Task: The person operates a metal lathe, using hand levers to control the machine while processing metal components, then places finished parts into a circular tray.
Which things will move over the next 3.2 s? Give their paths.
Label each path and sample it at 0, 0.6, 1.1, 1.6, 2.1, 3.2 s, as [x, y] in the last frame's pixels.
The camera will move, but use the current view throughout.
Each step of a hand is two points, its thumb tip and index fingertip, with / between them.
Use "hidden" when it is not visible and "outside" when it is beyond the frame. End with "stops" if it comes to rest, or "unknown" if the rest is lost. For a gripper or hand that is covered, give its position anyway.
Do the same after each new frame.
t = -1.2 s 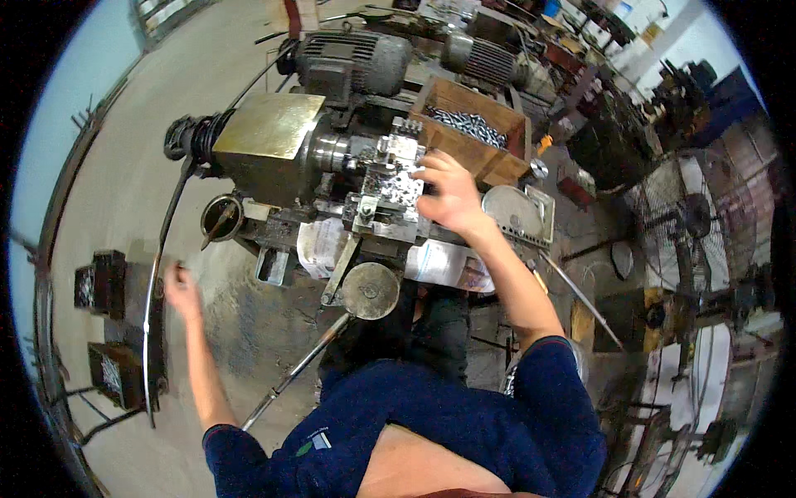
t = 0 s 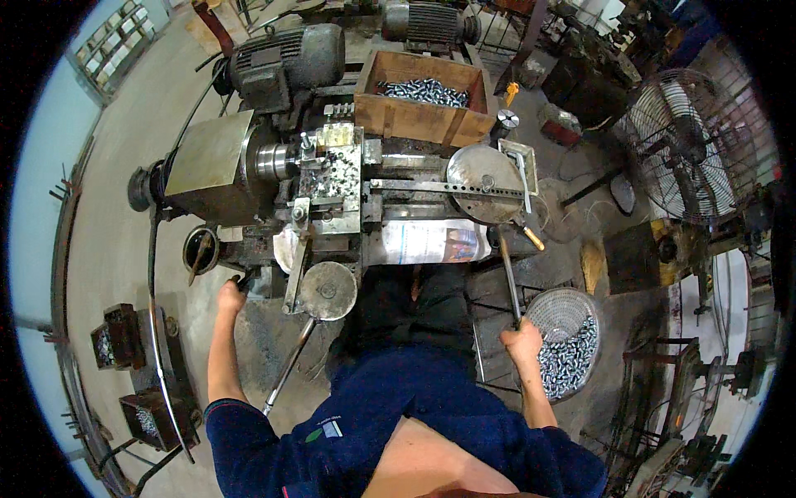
long steel feed lever: [511, 286] [575, 254] stops
long curved chuck lever: [153, 305] [153, 305] [153, 305] [158, 306] [176, 312] [152, 277]
short black control handle: [241, 279] [252, 277] [240, 296] hidden hidden hidden
small shiny metal part: [296, 159] [296, 159] [296, 159] [296, 158] [337, 150] [531, 338]
left hand: [245, 287]/[237, 276] [259, 281]/[249, 288] [244, 296]/[237, 289] [151, 320]/[148, 327] [189, 326]/[187, 332] [170, 305]/[172, 312]
right hand: [509, 332]/[519, 330] [575, 260]/[583, 259] [519, 233]/[528, 207] [297, 185]/[297, 172] [335, 166]/[339, 153] [536, 341]/[537, 340]

